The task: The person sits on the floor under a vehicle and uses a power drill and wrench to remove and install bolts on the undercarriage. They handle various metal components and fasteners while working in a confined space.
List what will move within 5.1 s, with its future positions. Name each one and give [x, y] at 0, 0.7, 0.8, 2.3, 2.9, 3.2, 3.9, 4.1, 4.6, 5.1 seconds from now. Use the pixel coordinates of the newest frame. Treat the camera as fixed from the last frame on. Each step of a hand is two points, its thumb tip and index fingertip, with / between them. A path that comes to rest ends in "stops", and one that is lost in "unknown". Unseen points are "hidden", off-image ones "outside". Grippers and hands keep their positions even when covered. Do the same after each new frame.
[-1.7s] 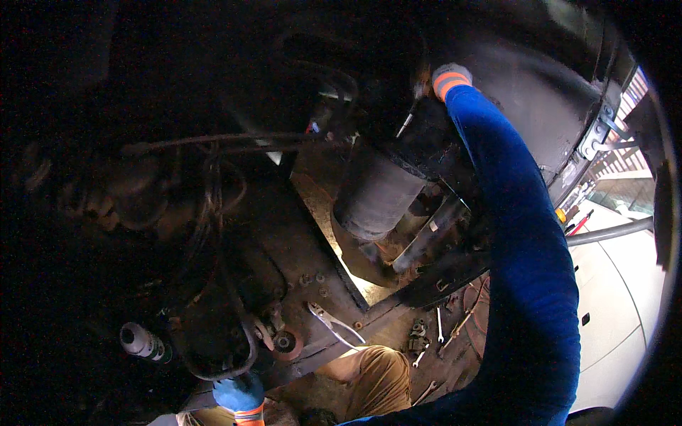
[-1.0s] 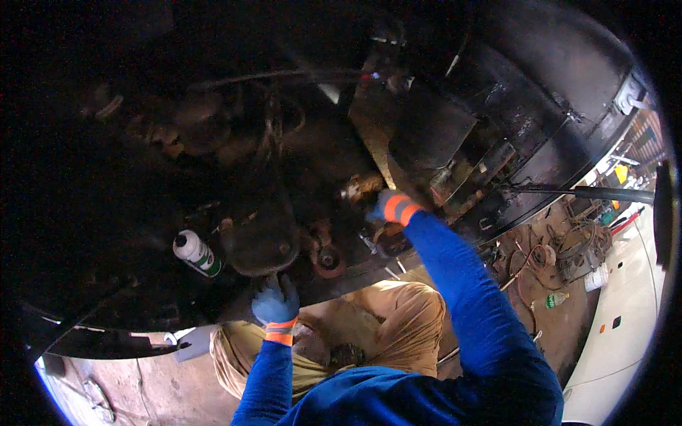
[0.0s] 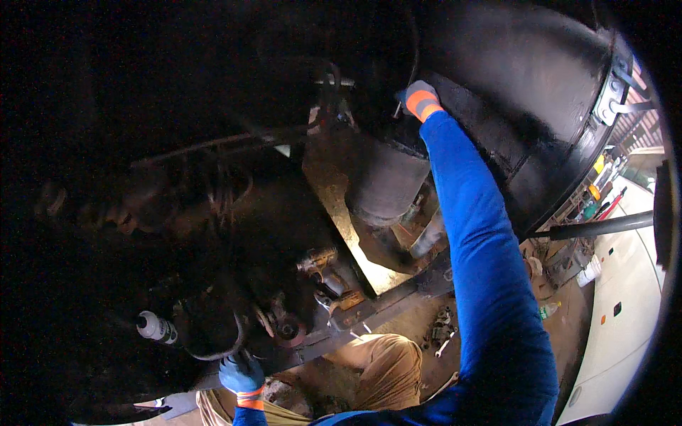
silver combination wrench: hidden hidden hidden hidden hidden hidden [568, 404] [568, 404] [552, 414] [533, 421]
left hand: [244, 350]/[237, 349] [244, 348]/[237, 343] [244, 348]/[237, 341] [390, 118]/[391, 111] [383, 114]/[382, 109] [403, 112]/[403, 110] [352, 353]/[355, 345] [317, 367]/[319, 363] [341, 365]/[342, 358] [338, 380]/[344, 370]
right hand: [407, 95]/[410, 95] [312, 290]/[315, 278] [310, 287]/[313, 275] [370, 286]/[373, 278] [372, 286]/[374, 279] [377, 285]/[380, 280] [411, 323]/[423, 308] [493, 377]/[500, 373] [537, 414]/[541, 413] [529, 425]/outside

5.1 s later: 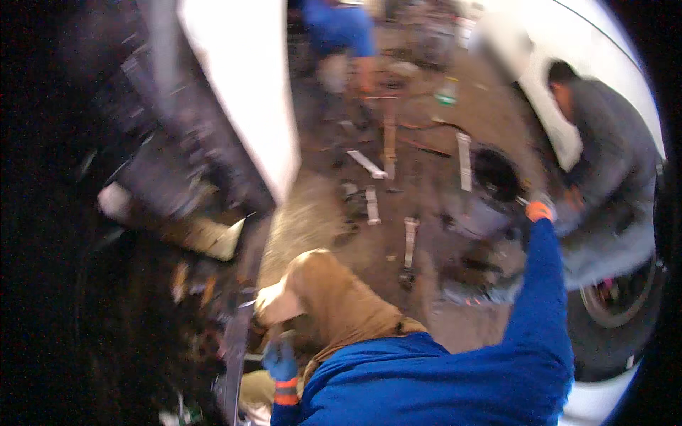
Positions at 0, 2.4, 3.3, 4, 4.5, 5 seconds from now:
silver combination wrench: [524, 201] [130, 246] [102, 147] hidden hidden hidden
left hand: [286, 342]/[281, 331] [149, 260]/[141, 242] [104, 156]/[105, 146] [108, 167]/[109, 163] [107, 169]/[106, 165] [99, 155]/[99, 162]
right hand: [528, 203]/[530, 204] [240, 248]/[233, 231] [236, 243]/[230, 232] [235, 244]/[230, 234] stops

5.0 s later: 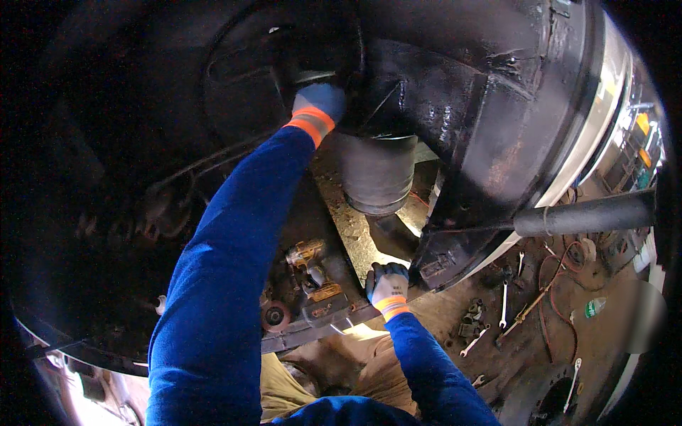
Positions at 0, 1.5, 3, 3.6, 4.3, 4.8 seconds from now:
silver combination wrench: hidden [334, 100] hidden [330, 99] [337, 96] [307, 92]
left hand: [340, 93]/[333, 96] [327, 103]/[329, 100] [341, 101]/[334, 101] [319, 80]/[317, 76] [328, 96]/[328, 95] [310, 109]/[313, 109]

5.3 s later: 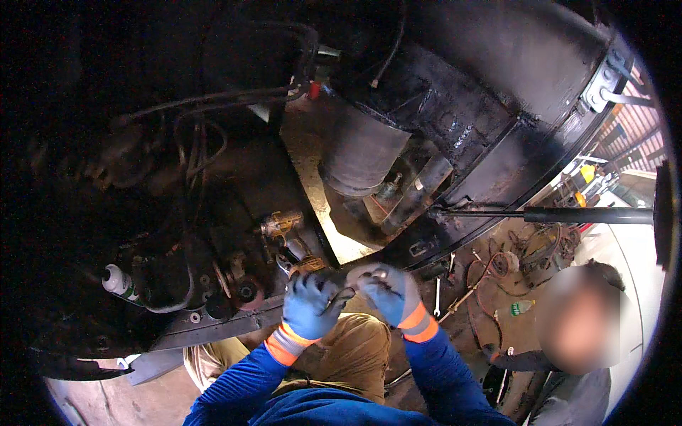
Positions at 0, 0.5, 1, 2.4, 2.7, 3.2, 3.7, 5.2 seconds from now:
silver combination wrench: [353, 283] [395, 88] [383, 93] [382, 67] [390, 68] [366, 78] [339, 310] [439, 156]
left hand: [346, 298]/[338, 282] [252, 331]/[233, 307] [222, 329]/[188, 303] [213, 325]/[184, 306] [214, 324]/[185, 307] [214, 317]/[187, 296] [197, 316]/[172, 295] [216, 283]/[199, 264]
right hand: [362, 284]/[355, 276] [401, 88]/[400, 84] [383, 93]/[387, 88] [379, 69]/[382, 67] [386, 69]/[387, 66] [379, 74]/[380, 69] [354, 297]/[346, 299] [446, 123]/[430, 127]

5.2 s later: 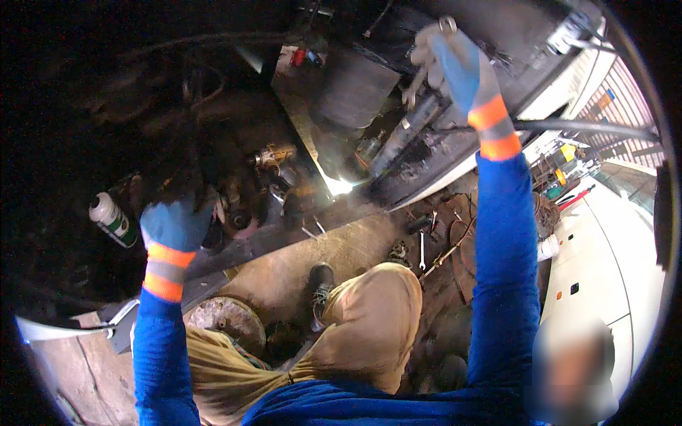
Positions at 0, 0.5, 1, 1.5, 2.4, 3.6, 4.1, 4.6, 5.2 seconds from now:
silver combination wrench: [427, 64] outside [330, 3] [336, 1] [349, 6] [359, 39] [377, 13] [375, 16] [355, 11]
left hand: [212, 199]/[196, 182] [273, 230]/[254, 199] [291, 236]/[268, 205] [284, 222]/[262, 194] [267, 201]/[258, 179] [258, 194]/[249, 178] [259, 194]/[251, 179] [253, 191]/[246, 179] [236, 193]/[233, 183]
right hand: [431, 36]/[419, 45] [338, 3]/outside [331, 10]/[333, 5] [337, 7]/[345, 5] [349, 16]/[355, 12] [346, 39]/[354, 36] [361, 10]/[370, 25] [357, 12]/[369, 24] [340, 15]/[354, 14]

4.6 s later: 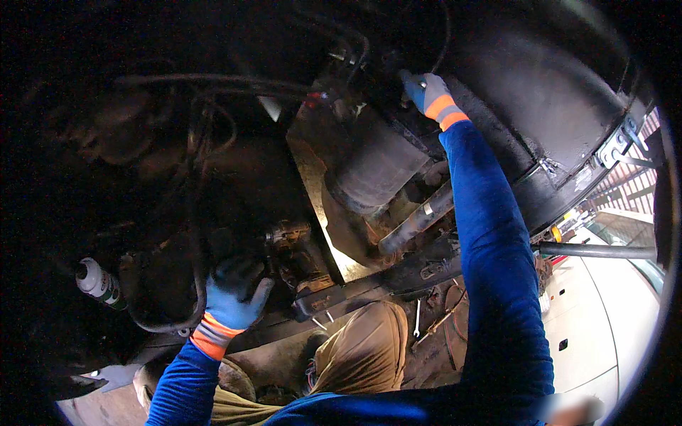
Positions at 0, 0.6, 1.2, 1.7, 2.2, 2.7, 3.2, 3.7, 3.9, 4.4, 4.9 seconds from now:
silver combination wrench: [419, 83] [398, 73] [436, 76] [409, 60] [392, 53] [377, 66] [397, 62] [392, 64] [390, 61] [382, 63] [430, 110]
left hand: [266, 285]/[259, 270] [245, 277]/[242, 265] [248, 271]/[244, 253] [257, 279]/[253, 263] [254, 276]/[249, 261] [255, 276]/[251, 261] [239, 271]/[239, 256] [240, 277]/[234, 258] [239, 273]/[234, 256] [241, 270]/[236, 251] [246, 268]/[238, 250]
right hand: [401, 75]/[409, 90] [381, 76]/[395, 75] [419, 62]/[416, 83] [387, 60]/[402, 63] [389, 67]/[388, 57] [373, 71]/[385, 69] [389, 65]/[394, 59] [378, 68]/[376, 61] [381, 72]/[378, 63] [370, 62]/[376, 59] [411, 103]/[416, 108]

